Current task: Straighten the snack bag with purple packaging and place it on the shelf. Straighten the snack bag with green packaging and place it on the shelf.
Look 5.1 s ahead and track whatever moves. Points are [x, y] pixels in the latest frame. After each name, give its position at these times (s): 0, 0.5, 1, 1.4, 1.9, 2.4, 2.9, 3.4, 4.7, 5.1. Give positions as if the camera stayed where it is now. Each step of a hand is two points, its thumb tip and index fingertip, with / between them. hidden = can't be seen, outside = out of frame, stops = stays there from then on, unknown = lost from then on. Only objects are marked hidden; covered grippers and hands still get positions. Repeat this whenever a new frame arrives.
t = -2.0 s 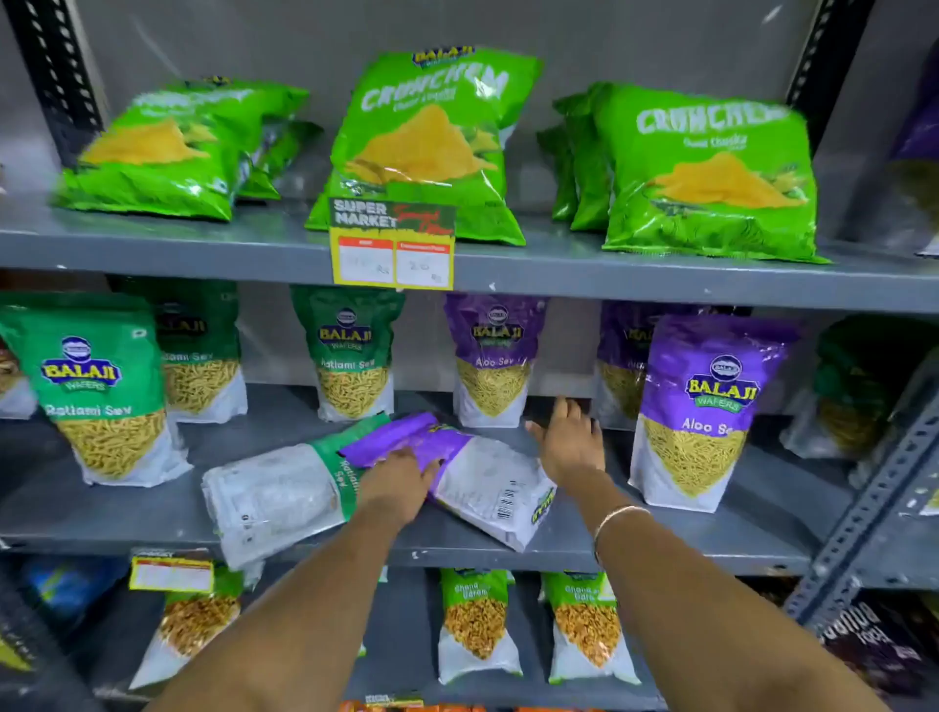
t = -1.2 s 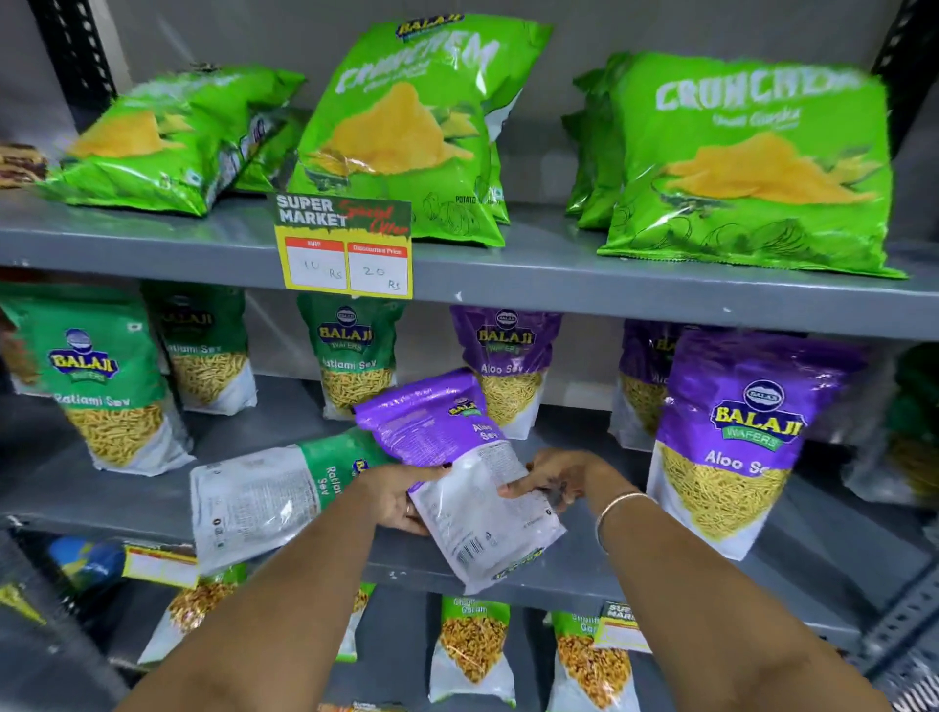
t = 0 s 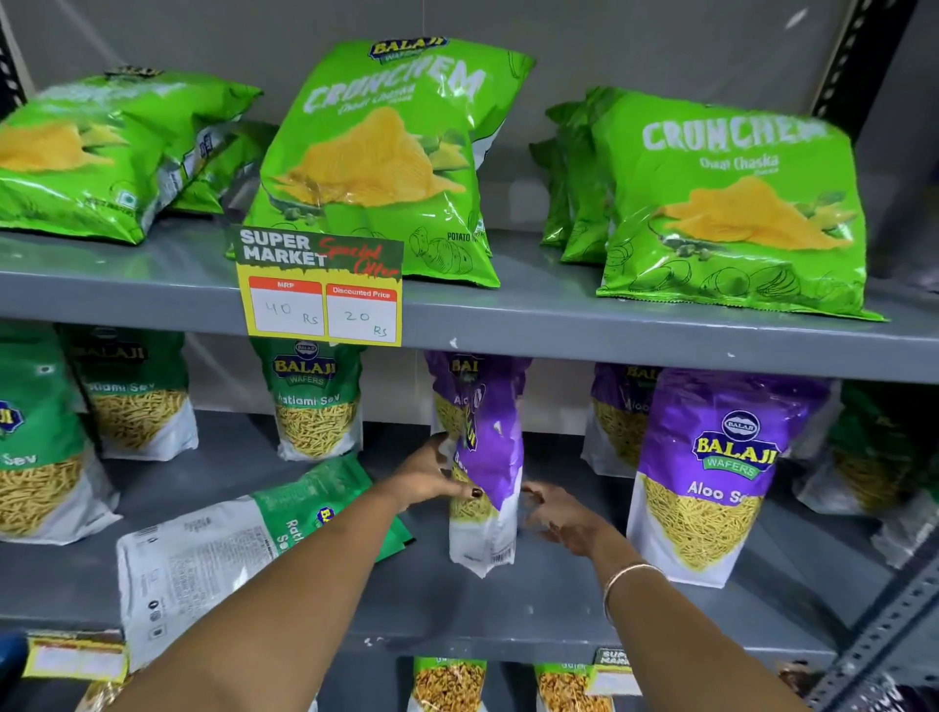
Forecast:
purple Aloo Sev bag: [486, 467] [496, 456] [493, 446] [502, 447] stops
green Ratlami Sev bag: [242, 549] [242, 549] [242, 549] [268, 555] [240, 557] [254, 435] [250, 445] [261, 443] [274, 442] [274, 442]
green Ratlami Sev bag: [37, 440] [37, 440] [37, 440] [37, 440] [37, 440] [37, 440] [37, 440] [37, 440] [12, 430] [41, 428]
left hand: [471, 495]/[455, 444] [472, 503]/[441, 462] [446, 503]/[422, 475] [243, 491]/[235, 488] [203, 543]/[208, 532] [222, 495]/[229, 459] [197, 493]/[213, 481] [260, 494]/[261, 435] [42, 546]/[1, 579] outside/[3, 486]
right hand: [522, 527]/[507, 497] [503, 524]/[500, 481] [524, 514]/[535, 515] [379, 546]/[395, 581] [288, 511]/[292, 524] [279, 416]/[306, 403] [297, 416]/[299, 454] [228, 531]/[285, 476] [87, 593]/[155, 584] [6, 512]/[86, 474]

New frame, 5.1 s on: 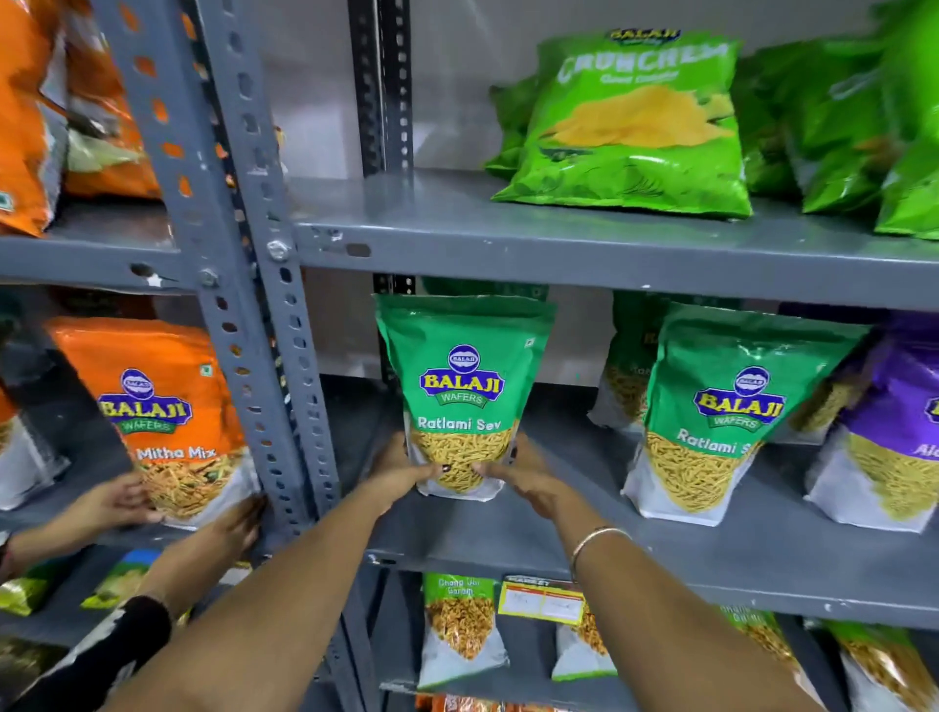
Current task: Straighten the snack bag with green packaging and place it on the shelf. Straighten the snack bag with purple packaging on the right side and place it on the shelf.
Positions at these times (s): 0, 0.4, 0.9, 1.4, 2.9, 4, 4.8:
purple Aloo Sev bag: [898, 429] [898, 429] [898, 429] [898, 429] [898, 429] outside outside
green Ratlami Sev bag: [722, 415] [722, 415] [722, 415] [722, 415] [726, 460] [683, 461] [683, 461]
green Ratlami Sev bag: [462, 396] [467, 424] [465, 435] [441, 442] stops
left hand: [438, 476]/[414, 447] [441, 509]/[419, 479] [443, 531]/[412, 490] [616, 536]/[574, 497] [696, 587]/[649, 572] [916, 543]/[884, 506] outside/[888, 534]
right hand: [472, 472]/[494, 438] [482, 503]/[511, 461] [480, 521]/[508, 476] [687, 525]/[719, 519] [763, 553]/[773, 509] outside/[933, 498] outside

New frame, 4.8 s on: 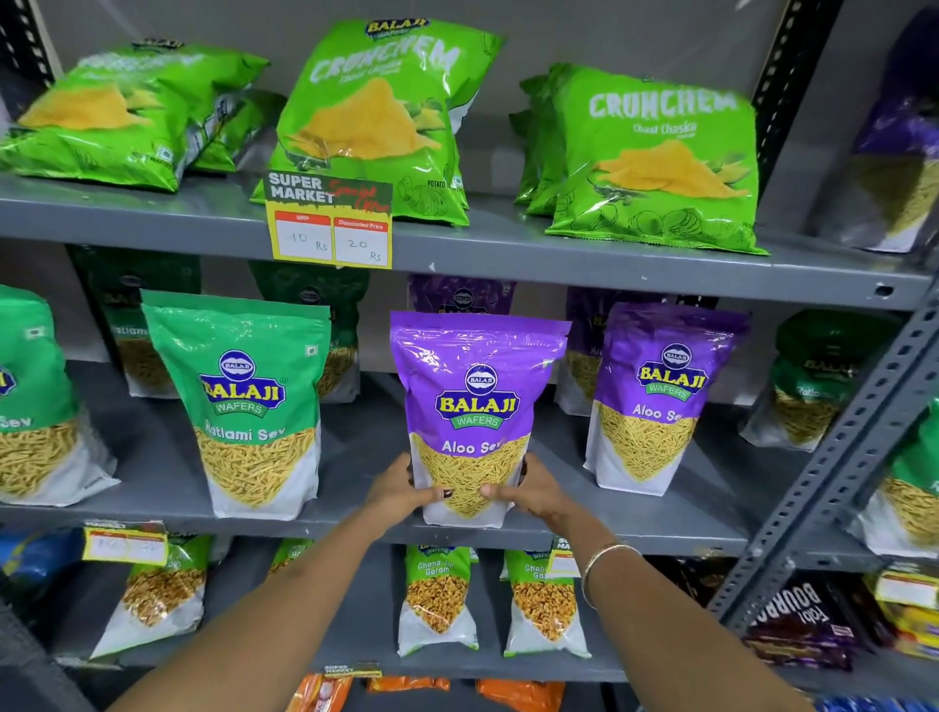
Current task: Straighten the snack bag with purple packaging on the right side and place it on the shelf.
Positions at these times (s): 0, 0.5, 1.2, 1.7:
purple Aloo Sev bag: [657, 396] [657, 396] [670, 414] [680, 427]
left hand: [446, 497]/[427, 468] [572, 519]/[568, 519] [631, 480]/[620, 461] [649, 494]/[623, 472]
right hand: [484, 494]/[503, 462] [639, 488]/[655, 487] [675, 486]/[678, 458] [687, 497]/[684, 468]

